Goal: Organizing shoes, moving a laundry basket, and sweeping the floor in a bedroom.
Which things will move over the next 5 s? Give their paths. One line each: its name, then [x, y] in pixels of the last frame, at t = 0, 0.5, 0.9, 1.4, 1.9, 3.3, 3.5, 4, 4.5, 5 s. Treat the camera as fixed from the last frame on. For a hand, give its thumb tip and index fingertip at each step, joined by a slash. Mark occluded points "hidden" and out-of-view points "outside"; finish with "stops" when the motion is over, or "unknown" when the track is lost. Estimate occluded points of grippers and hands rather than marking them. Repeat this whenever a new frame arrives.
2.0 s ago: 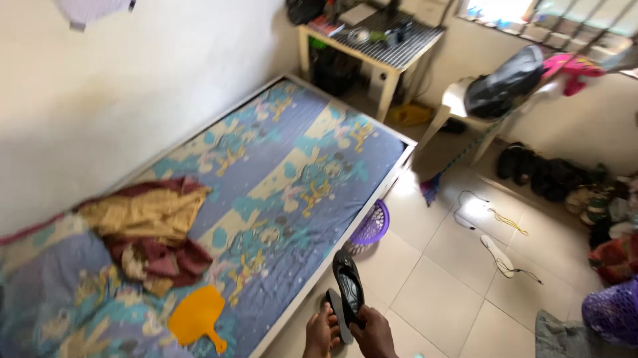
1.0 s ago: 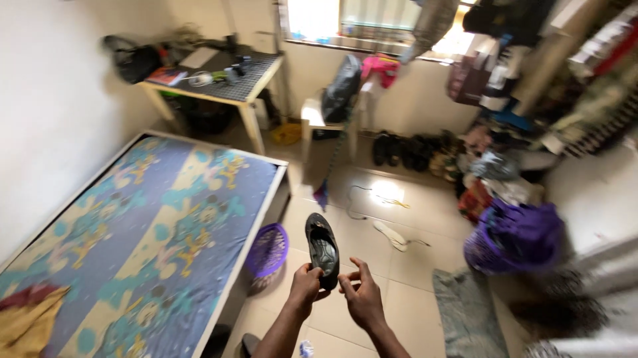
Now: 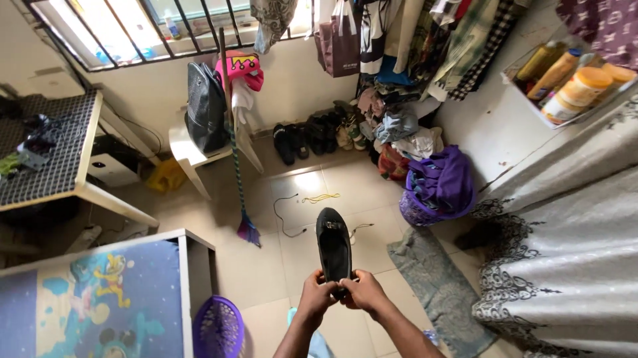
black flat shoe with metal buckle: [333, 249] [313, 197] [324, 157] [326, 134] [314, 113] [315, 131] [315, 138] [317, 139] [309, 132] [309, 132]
left hand: [337, 285]/[335, 273] [308, 220]/[312, 217] [324, 176]/[327, 176] [299, 142]/[304, 148] [268, 114]/[276, 122] [282, 142]/[291, 141] [287, 150]/[296, 149] [295, 155]/[304, 154] [287, 147]/[301, 146] [274, 147]/[289, 146]
right hand: [342, 281]/[343, 284] [318, 223]/[318, 226] [331, 181]/[331, 180] [336, 155]/[335, 154] [321, 133]/[322, 132] [321, 141]/[324, 143] [322, 148]/[326, 146] [322, 146]/[325, 148] [330, 136]/[326, 144] [323, 124]/[313, 134]

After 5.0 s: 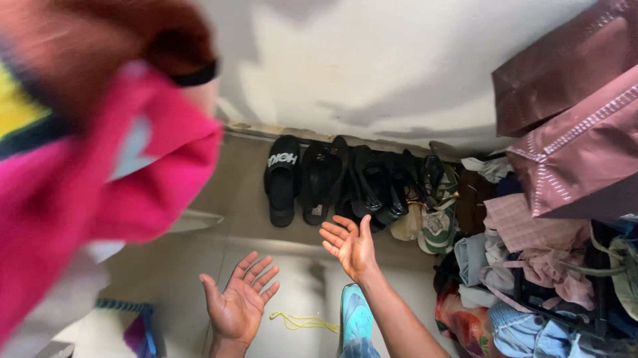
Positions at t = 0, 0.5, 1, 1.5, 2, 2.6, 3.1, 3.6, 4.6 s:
left hand: [199, 275]/[256, 253] outside/[192, 324] outside outside outside outside outside unknown
right hand: [369, 216]/[334, 216] [313, 248]/[279, 258] [180, 335]/outside outside outside outside outside outside outside

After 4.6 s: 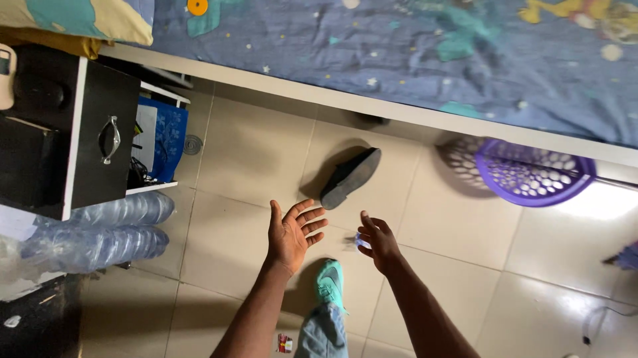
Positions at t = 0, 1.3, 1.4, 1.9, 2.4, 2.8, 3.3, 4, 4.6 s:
black textured slip-on loafer: [351, 178] [361, 209] [359, 211] [401, 245] [468, 251] [595, 297] outside hidden hidden
left hand: [271, 202]/[313, 200] [263, 241]/[301, 236] [270, 239]/[306, 234] [395, 247]/[369, 225] [448, 261]/[428, 230] [575, 308]/[542, 260] outside unknown
right hand: [365, 214]/[365, 221] [364, 225]/[353, 225] [366, 231]/[354, 230] [428, 274]/[382, 269] [475, 314]/[464, 308] outside outside outside outside

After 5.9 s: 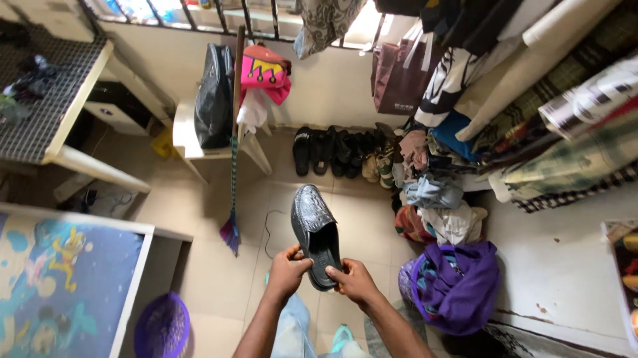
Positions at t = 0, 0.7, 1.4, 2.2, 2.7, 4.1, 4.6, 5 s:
black textured slip-on loafer: [316, 236] [319, 169] [338, 139] [325, 158] [316, 141] [312, 146] stops
left hand: [310, 263]/[310, 250] [277, 168]/[282, 172] [297, 136]/[309, 141] [284, 172]/[295, 175] [299, 182]/[308, 187] [288, 173]/[302, 176] [284, 164]/[302, 167] [258, 157]/[280, 159]
right hand: [327, 269]/[331, 276] [320, 194]/[322, 200] [343, 157]/[346, 161] [325, 174]/[327, 177] [316, 157]/[320, 160] [332, 152]/[331, 156] [345, 138]/[334, 143] [341, 139]/[323, 142]

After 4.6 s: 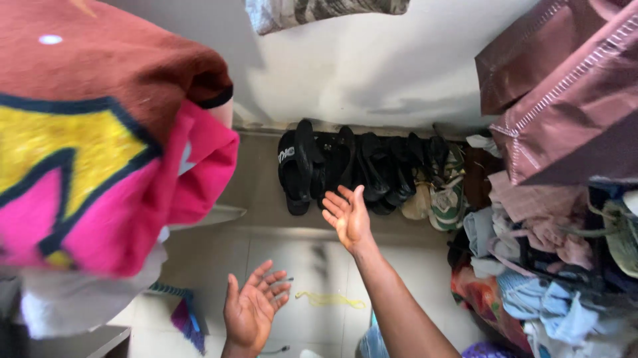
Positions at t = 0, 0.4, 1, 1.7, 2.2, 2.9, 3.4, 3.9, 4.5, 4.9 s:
left hand: [229, 275]/[272, 263] [146, 301]/[212, 278] outside unknown
right hand: [363, 188]/[339, 186] [357, 221]/[316, 211] [168, 301]/[127, 313] outside unknown

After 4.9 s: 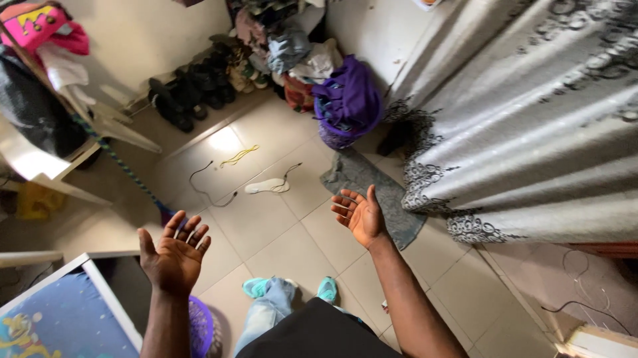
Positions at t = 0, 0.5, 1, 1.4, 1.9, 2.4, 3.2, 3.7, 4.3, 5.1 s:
black textured slip-on loafer: [395, 138] [395, 138] [395, 138] [395, 138] [395, 138] [395, 138] [395, 138] [401, 130] [386, 142] [373, 145]
left hand: [137, 231]/[184, 214] [253, 186]/[287, 183] [304, 108]/[331, 118] [302, 55]/[329, 70] [307, 57]/[329, 71] [334, 101]/[348, 112] [332, 146]/[347, 153] [339, 143]/[353, 154] [335, 132]/[349, 141] [313, 118]/[328, 124]
right hand: [374, 185]/[343, 191] [485, 209]/[444, 201] [483, 190]/[446, 180] [469, 156]/[434, 147] [449, 129]/[420, 127] [424, 129]/[401, 134] [380, 143]/[393, 149] [385, 140]/[389, 140] [372, 156]/[376, 156] [363, 163]/[366, 163]

